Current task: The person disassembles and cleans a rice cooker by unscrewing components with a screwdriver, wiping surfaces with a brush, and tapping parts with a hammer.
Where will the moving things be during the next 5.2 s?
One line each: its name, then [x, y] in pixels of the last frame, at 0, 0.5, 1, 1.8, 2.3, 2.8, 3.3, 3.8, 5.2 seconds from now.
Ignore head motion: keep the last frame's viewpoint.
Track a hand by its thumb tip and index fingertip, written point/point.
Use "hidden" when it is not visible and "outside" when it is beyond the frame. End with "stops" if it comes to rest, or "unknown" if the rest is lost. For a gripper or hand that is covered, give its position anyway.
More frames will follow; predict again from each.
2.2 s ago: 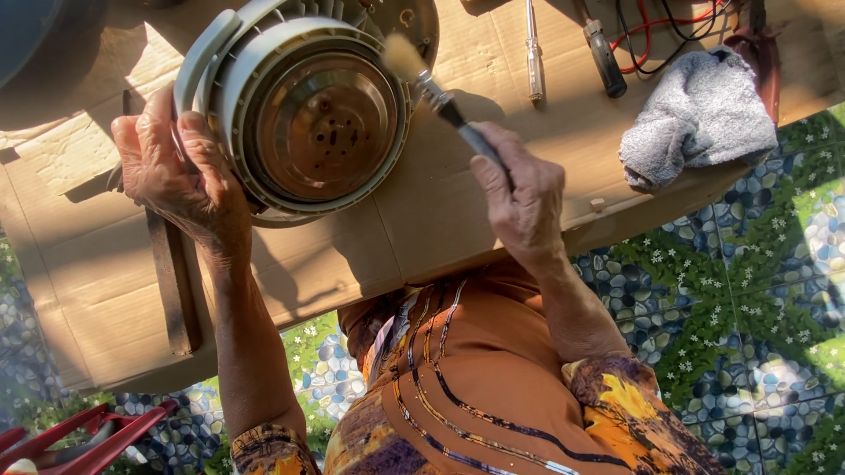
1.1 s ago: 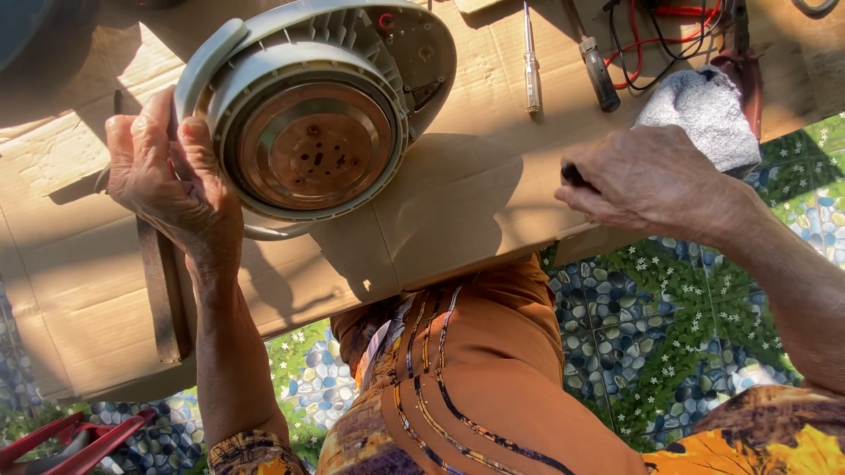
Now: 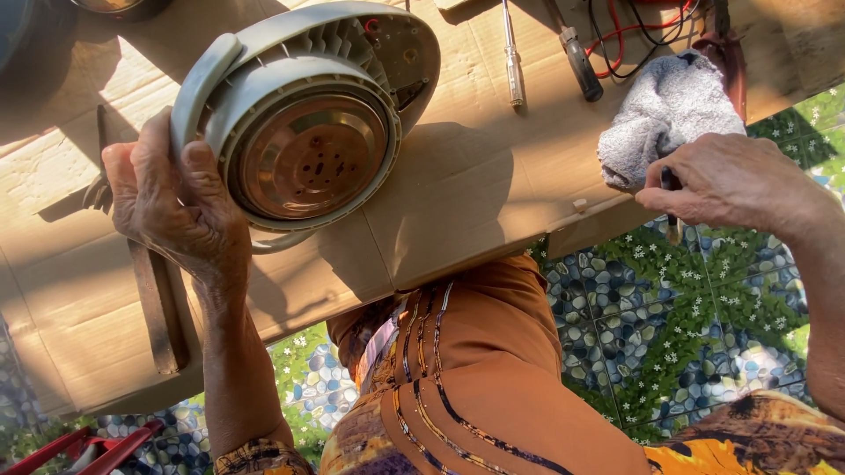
paintbrush with grey and black handle: [671, 198] [381, 191] [357, 179] [440, 181] [435, 142] [375, 262] [438, 197] [418, 198] [499, 124]
left hand: [186, 142]/[168, 112] [216, 145]/[191, 111] [217, 148]/[191, 114] [211, 152]/[187, 112] [225, 150]/[195, 114] [229, 151]/[198, 116] [224, 154]/[193, 118] [224, 152]/[196, 115] [216, 167]/[195, 132]
right hand: [641, 194]/[661, 213] [415, 212]/[401, 200] [387, 225]/[368, 213] [445, 197]/[437, 191] [448, 192]/[445, 187] [396, 289]/[381, 288] [449, 211]/[444, 209] [441, 235]/[436, 237] [516, 117]/[505, 122]

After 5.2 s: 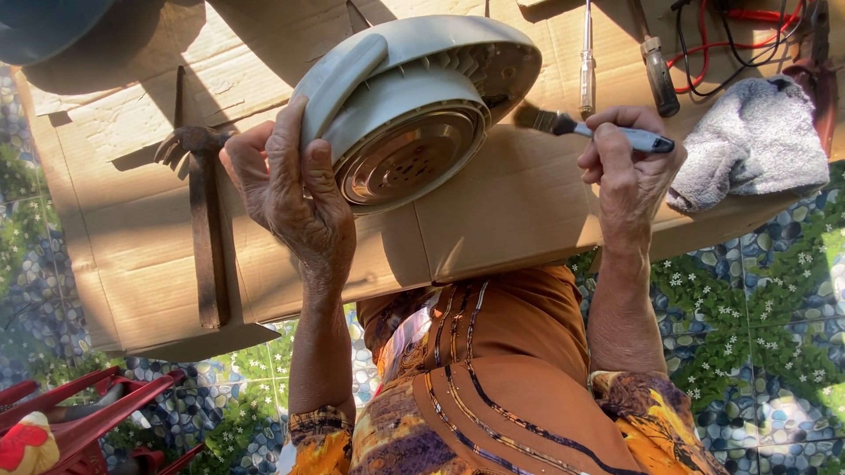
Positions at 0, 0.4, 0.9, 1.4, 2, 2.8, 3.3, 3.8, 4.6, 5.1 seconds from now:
grey rice cooker lid with handle: [409, 106] [407, 109] [410, 107] [413, 108] [415, 110] [432, 135] [426, 124] [427, 128] [430, 148] [459, 171]
paintbrush with grey and black handle: [584, 129] [549, 134] [561, 107] [457, 159] [450, 252] [474, 185] [393, 242] [643, 68] [410, 187] [579, 61]
left hand: [311, 140]/[294, 102] [311, 146]/[295, 105] [316, 146]/[304, 101] [304, 139]/[301, 115] [305, 147]/[302, 116] [336, 222]/[315, 186] [320, 217]/[307, 188] [369, 209]/[339, 190] [425, 265]/[406, 252] [433, 266]/[414, 242]
right hand: [605, 125]/[591, 128] [588, 163]/[578, 140] [585, 129]/[571, 115] [468, 193]/[458, 186] [450, 263]/[444, 252] [507, 215]/[501, 191] [414, 274]/[393, 260] [721, 72]/[694, 59] [424, 214]/[420, 190] [476, 116]/[498, 114]

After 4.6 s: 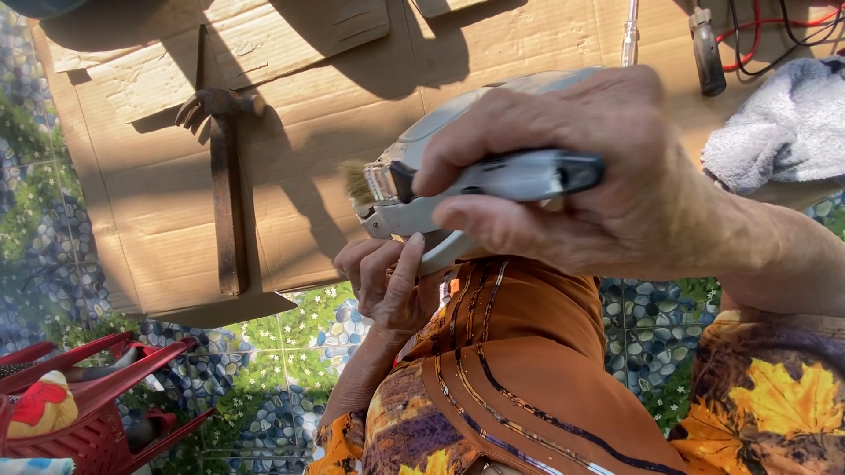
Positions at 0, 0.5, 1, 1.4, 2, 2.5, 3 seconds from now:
grey rice cooker lid with handle: [446, 132] [477, 158] [478, 154] [472, 158] [488, 126] [459, 90] [453, 102]
paintbrush with grey and black handle: [429, 179] [628, 44] [610, 39] [603, 37] [634, 70] [654, 83] [527, 4]
left hand: [435, 255]/[416, 241] [444, 257]/[425, 231] [439, 254]/[415, 234] [417, 237]/[398, 226] [447, 229]/[468, 211] [380, 126]/[404, 134] [368, 183]/[355, 157]
right hand: [443, 210]/[440, 182] [504, 102]/[529, 100] unknown

